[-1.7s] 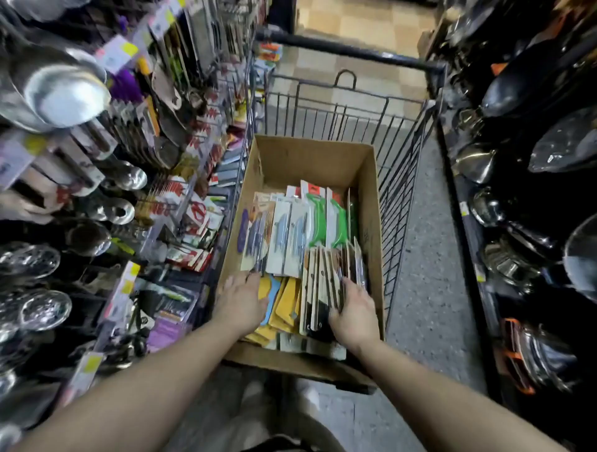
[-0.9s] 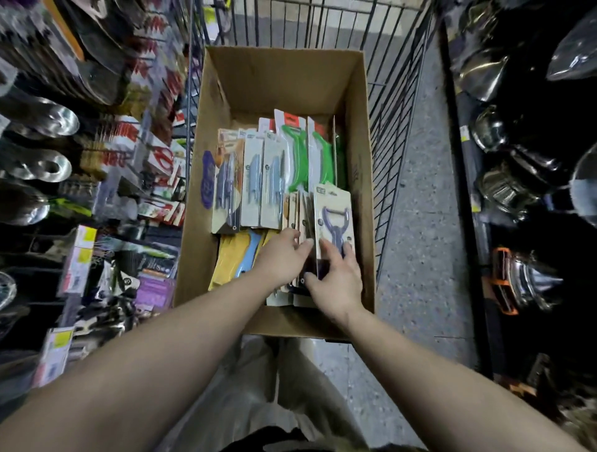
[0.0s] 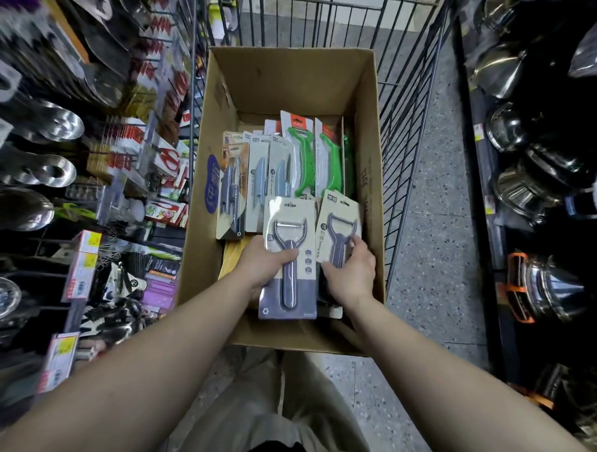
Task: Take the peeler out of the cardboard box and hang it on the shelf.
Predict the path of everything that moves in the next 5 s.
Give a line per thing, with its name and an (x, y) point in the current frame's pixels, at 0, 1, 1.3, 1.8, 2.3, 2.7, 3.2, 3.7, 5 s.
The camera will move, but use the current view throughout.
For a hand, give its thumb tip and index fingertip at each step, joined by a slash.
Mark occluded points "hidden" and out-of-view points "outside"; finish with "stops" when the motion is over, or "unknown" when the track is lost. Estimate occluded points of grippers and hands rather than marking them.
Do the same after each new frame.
grey peeler on cream card: (339, 238) (261, 258) (191, 290) outside hidden hidden hidden hidden hidden
grey peeler on cream card: (289, 258) (191, 270) (92, 358) hidden hidden hidden hidden hidden hidden
left hand: (298, 254)/(283, 246) (208, 261)/(194, 246) (116, 328)/(93, 299) outside unknown
right hand: (324, 262)/(350, 238) (267, 254)/(256, 253) (179, 284)/(176, 273) outside unknown

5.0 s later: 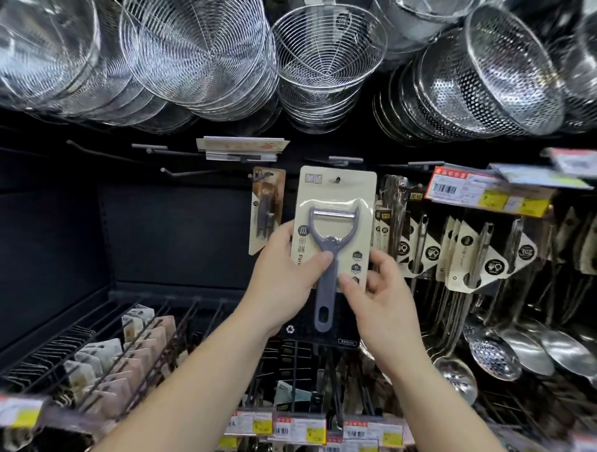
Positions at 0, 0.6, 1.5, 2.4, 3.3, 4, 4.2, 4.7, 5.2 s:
grey peeler on cream card: (329, 255) (330, 248) (324, 227) (323, 217) stops
left hand: (327, 252)/(319, 222) (320, 276)/(314, 256) (308, 266)/(302, 264) outside unknown
right hand: (337, 274)/(349, 248) (341, 266)/(350, 240) (339, 248)/(356, 221) outside unknown

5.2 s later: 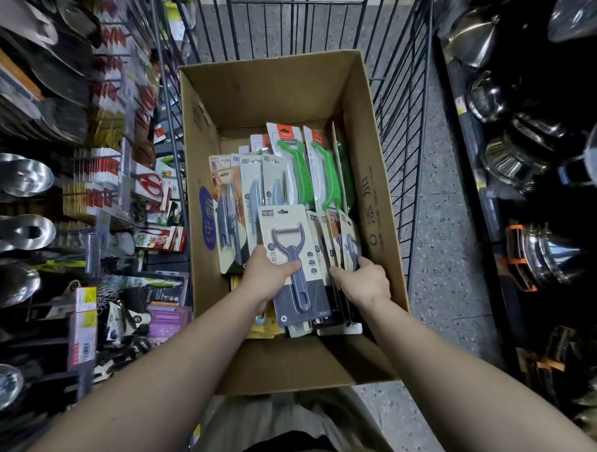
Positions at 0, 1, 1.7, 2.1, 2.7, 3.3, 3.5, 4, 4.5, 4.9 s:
grey peeler on cream card: (293, 263) (254, 271) outside outside hidden hidden hidden hidden hidden hidden
grey peeler on cream card: (350, 253) (305, 262) (245, 439) outside hidden hidden hidden hidden hidden hidden
left hand: (297, 262)/(278, 254) (265, 270)/(248, 257) outside/(138, 441) outside unknown
right hand: (329, 264)/(352, 258) (308, 254)/(316, 245) (232, 381)/(224, 373) outside unknown

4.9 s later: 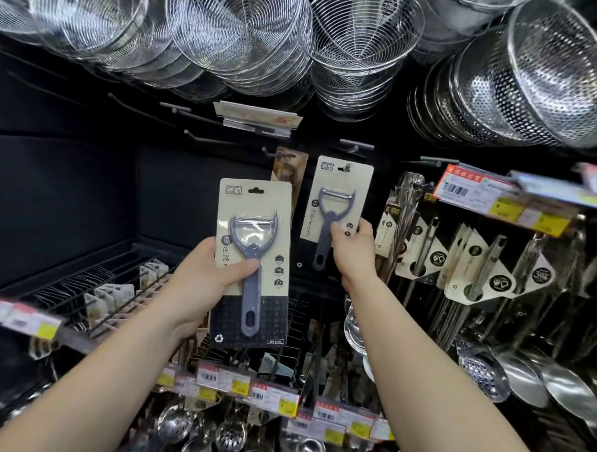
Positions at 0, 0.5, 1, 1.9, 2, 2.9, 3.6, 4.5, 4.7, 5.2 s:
grey peeler on cream card: (252, 263) (282, 266) (332, 240) (333, 218) stops
grey peeler on cream card: (331, 219) (341, 206) hidden hidden hidden hidden hidden hidden hidden hidden
left hand: (257, 262)/(251, 247) (289, 265)/(279, 250) (317, 262)/(307, 238) (307, 252)/(311, 249) (307, 250)/(310, 244) (292, 351)/(289, 321) outside unknown
right hand: (336, 221)/(343, 216) (295, 286)/(303, 267) (345, 263)/(347, 253) (346, 240)/(345, 228) (345, 238)/(344, 226) (310, 338)/(328, 316) outside unknown

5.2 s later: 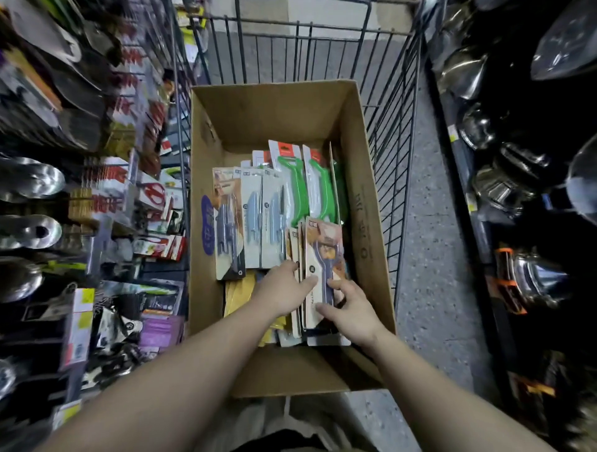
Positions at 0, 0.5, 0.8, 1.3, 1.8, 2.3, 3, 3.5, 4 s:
grey peeler on orange card: (324, 270) (304, 276) (291, 278) (284, 288) (272, 293) (203, 359) hidden hidden hidden
grey peeler on cream card: hidden (336, 267) (327, 277) (322, 284) (316, 286) (256, 307) outside hidden hidden
left hand: (316, 274)/(294, 261) (303, 277)/(291, 279) (286, 277)/(282, 280) (292, 280)/(280, 284) (272, 290)/(264, 290) (193, 379)/(199, 371) unknown
right hand: (316, 305)/(326, 283) (328, 281)/(343, 269) (311, 285)/(322, 282) (310, 290)/(329, 281) (317, 291)/(321, 280) (275, 315)/(268, 310) outside unknown

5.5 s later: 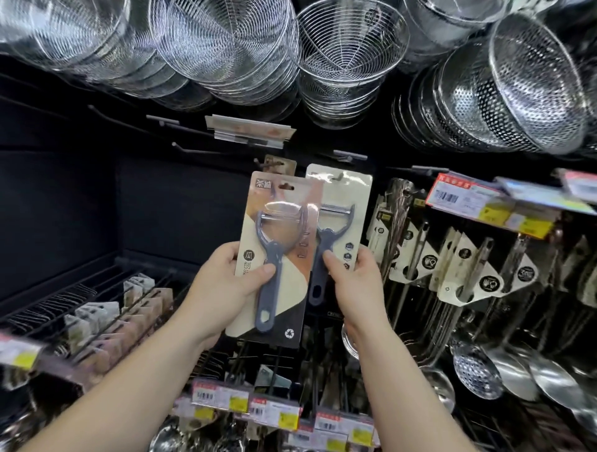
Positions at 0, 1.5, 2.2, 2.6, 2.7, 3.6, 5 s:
grey peeler on orange card: (275, 258) (321, 250) (328, 235) (327, 229) (327, 227) (325, 224) hidden
left hand: (270, 265)/(261, 250) (312, 259)/(305, 242) (316, 271)/(304, 259) (315, 268)/(298, 257) (314, 272)/(295, 265) outside unknown
right hand: (324, 250)/(331, 243) (324, 278)/(338, 256) (330, 264)/(339, 242) (330, 255)/(354, 237) (328, 261)/(355, 244) outside unknown

